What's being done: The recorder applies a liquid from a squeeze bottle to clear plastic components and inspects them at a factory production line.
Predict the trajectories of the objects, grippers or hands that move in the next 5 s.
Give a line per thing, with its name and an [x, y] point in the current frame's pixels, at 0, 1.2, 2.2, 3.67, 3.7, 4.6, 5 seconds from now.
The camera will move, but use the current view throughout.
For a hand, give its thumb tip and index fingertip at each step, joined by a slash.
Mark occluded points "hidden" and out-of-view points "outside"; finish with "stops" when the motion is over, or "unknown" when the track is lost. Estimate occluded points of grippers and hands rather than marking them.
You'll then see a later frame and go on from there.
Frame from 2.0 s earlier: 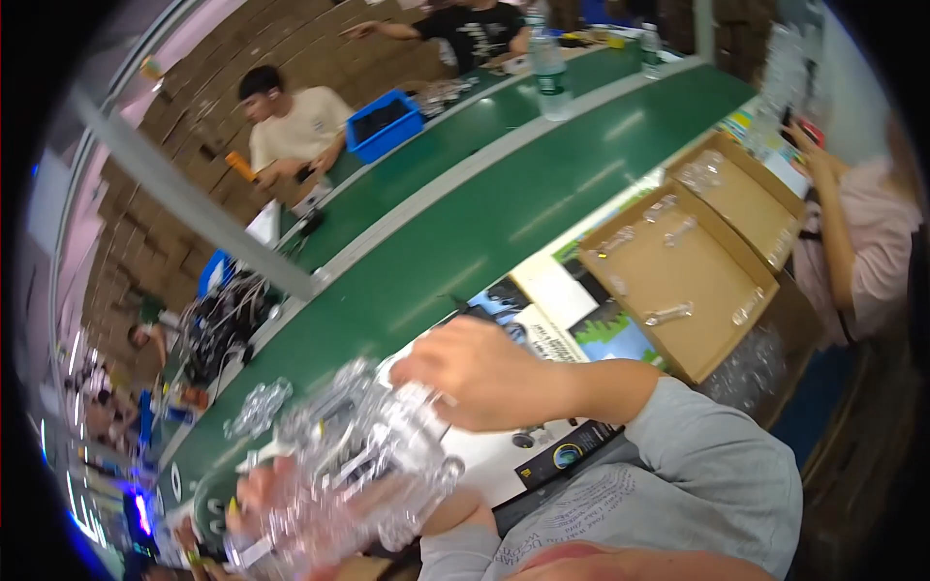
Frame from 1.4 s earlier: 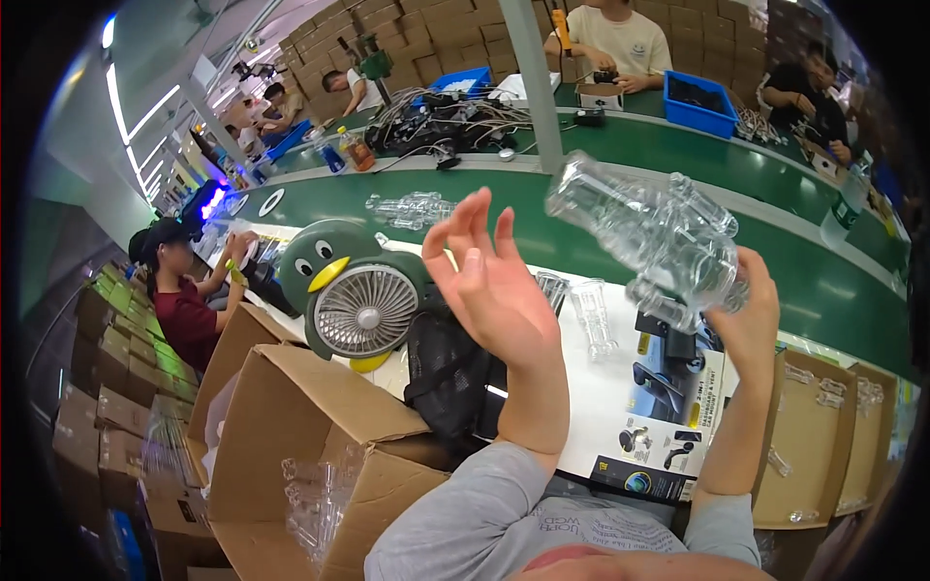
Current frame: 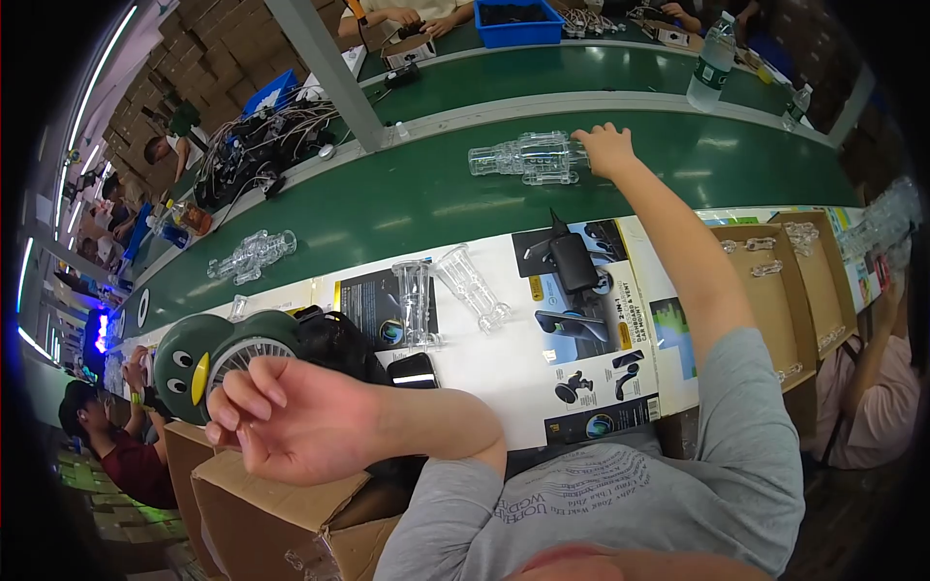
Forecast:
clear plastic tube with round flange: [471, 286] [495, 243] [383, 202] [474, 188] [474, 188] [490, 196] [483, 184]
black squeeze bottle: [571, 259] [571, 259] [572, 263] [699, 215] [700, 214] [735, 224] [690, 199]
left hand: [243, 431]/[219, 433] [502, 197]/[430, 134] [407, 202]/[328, 153] [524, 216]/[482, 156] [526, 216]/[483, 155] [548, 227]/[500, 161] [534, 207]/[492, 154]
right hand: [593, 161]/[577, 137] [500, 301]/[510, 233] [586, 252]/[554, 258] [698, 211]/[685, 157] [698, 210]/[686, 157] [715, 214]/[730, 168] [645, 204]/[655, 174]

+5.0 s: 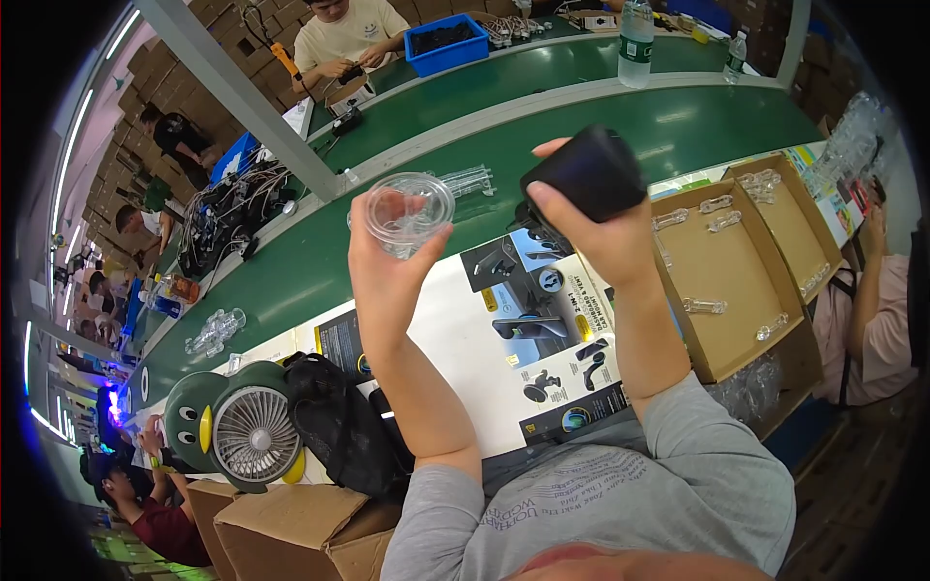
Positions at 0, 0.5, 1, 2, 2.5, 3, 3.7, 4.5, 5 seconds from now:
clear plastic tube with round flange: [408, 216] [443, 222] [445, 228] [440, 236] [435, 240] [429, 244] stops
black squeeze bottle: [584, 182] [624, 209] [617, 212] [620, 212] [621, 209] [624, 207] [624, 197] [617, 186] [616, 184]
left hand: [445, 228]/[398, 191] [481, 244]/[440, 197] [475, 258]/[442, 203] [486, 268]/[442, 204] [484, 273]/[438, 207] [477, 273]/[432, 210] [485, 280]/[425, 211] [476, 279]/[413, 203] [471, 266]/[399, 211]
right hand: [537, 199]/[543, 168] [605, 208]/[621, 152] [596, 214]/[605, 158] [608, 220]/[613, 157] [622, 215]/[615, 154] [629, 206]/[621, 148] [627, 187]/[616, 141] [612, 176]/[604, 139] [612, 170]/[598, 139]

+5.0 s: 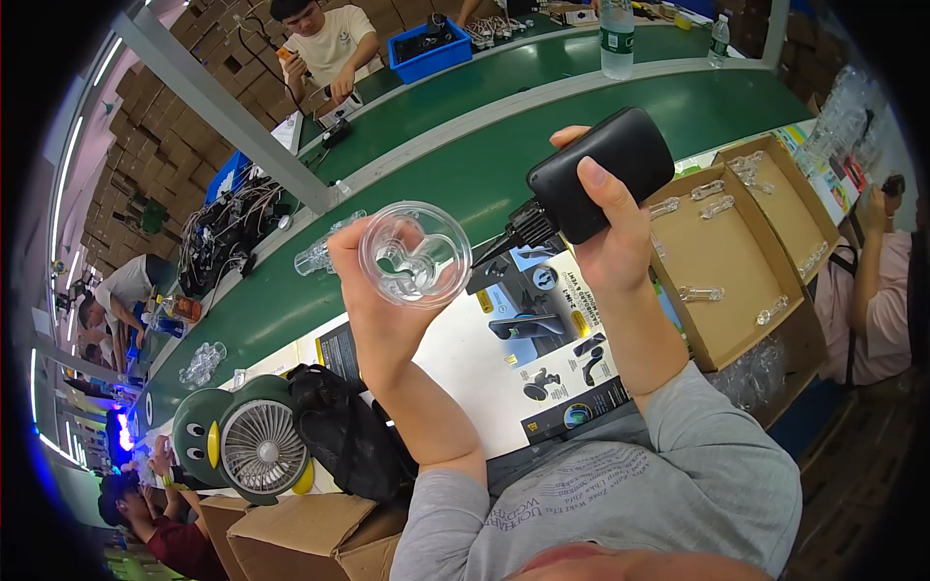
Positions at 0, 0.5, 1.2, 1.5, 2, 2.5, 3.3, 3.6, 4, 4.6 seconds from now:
clear plastic tube with round flange: [414, 256] [418, 252] [419, 252] [419, 252] [421, 249] [418, 247] [422, 257] [423, 264] [429, 272] [432, 274]
left hand: [458, 270]/[383, 221] [453, 277]/[408, 205] [455, 256]/[404, 211] [448, 260]/[408, 211] [444, 268]/[392, 225] [431, 273]/[375, 219] [416, 276]/[390, 225] [411, 280]/[392, 229] [409, 283]/[399, 228] [410, 282]/[408, 232]

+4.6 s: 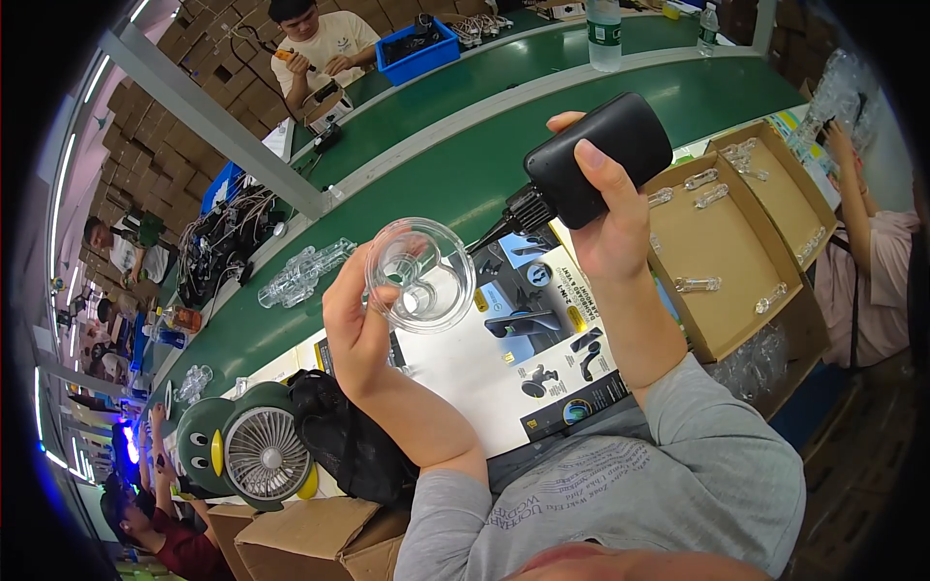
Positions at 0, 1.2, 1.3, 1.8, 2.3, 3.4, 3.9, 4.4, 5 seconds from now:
clear plastic tube with round flange: [420, 276] [339, 250] [341, 250] [351, 248] [357, 248] hidden [532, 185] [549, 175] [537, 179]
black squeeze bottle: [593, 163] [474, 207] [455, 230] [442, 287] [444, 294] hidden [440, 298] stops
left hand: [397, 286]/[396, 235] [315, 248]/[292, 225] [318, 247]/[287, 226] [329, 244]/[294, 226] [338, 241]/[301, 223] [495, 262]/[477, 258] outside outside outside
right hand: [582, 148]/[567, 123] [456, 223]/[446, 188] [452, 240]/[433, 214] [456, 281]/[431, 275] [461, 264]/[436, 259] [515, 214]/[520, 194] [516, 202]/[517, 182] stops

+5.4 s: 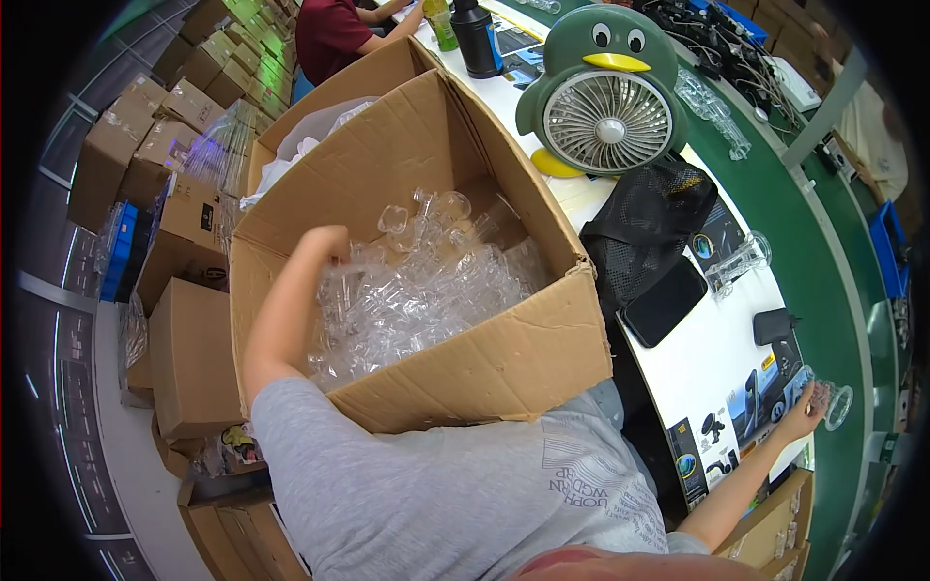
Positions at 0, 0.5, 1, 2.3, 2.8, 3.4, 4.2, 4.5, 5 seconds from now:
clear bag of plastic parts: [356, 276] [376, 280] [388, 250] [441, 237] [396, 198] [437, 181] [437, 181] [437, 181] [447, 213]
left hand: [347, 255]/[343, 254] [365, 279]/[363, 279] [385, 216]/[383, 213] [453, 302]/[443, 279] [411, 236]/[408, 232] [471, 246]/[483, 233] [494, 247]/[493, 246] [512, 262]/[510, 259] [450, 190]/[431, 189]

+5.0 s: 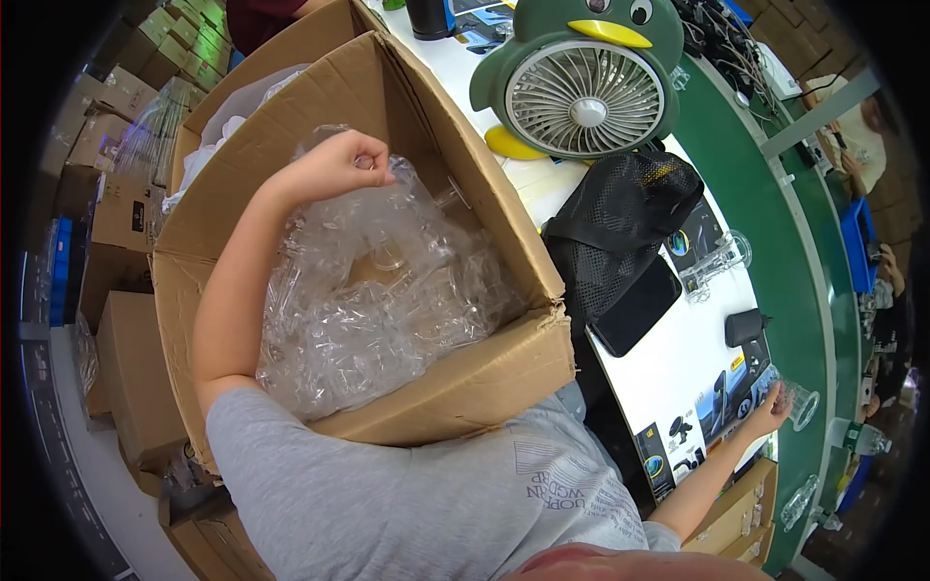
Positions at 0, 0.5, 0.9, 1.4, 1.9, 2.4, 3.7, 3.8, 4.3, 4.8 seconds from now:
clear bag of plastic parts: [381, 218] [369, 165] [368, 152] [368, 281] [412, 270] [346, 174] [411, 205] [411, 205] [405, 203] [366, 213]
left hand: [386, 180]/[363, 180] [352, 113]/[324, 120] [329, 102]/[301, 109] [434, 240]/[444, 242] [462, 227]/[459, 218] [396, 140]/[379, 137] [472, 290]/[476, 281] [468, 304]/[475, 297] [468, 265]/[473, 258] [381, 161]/[363, 158]

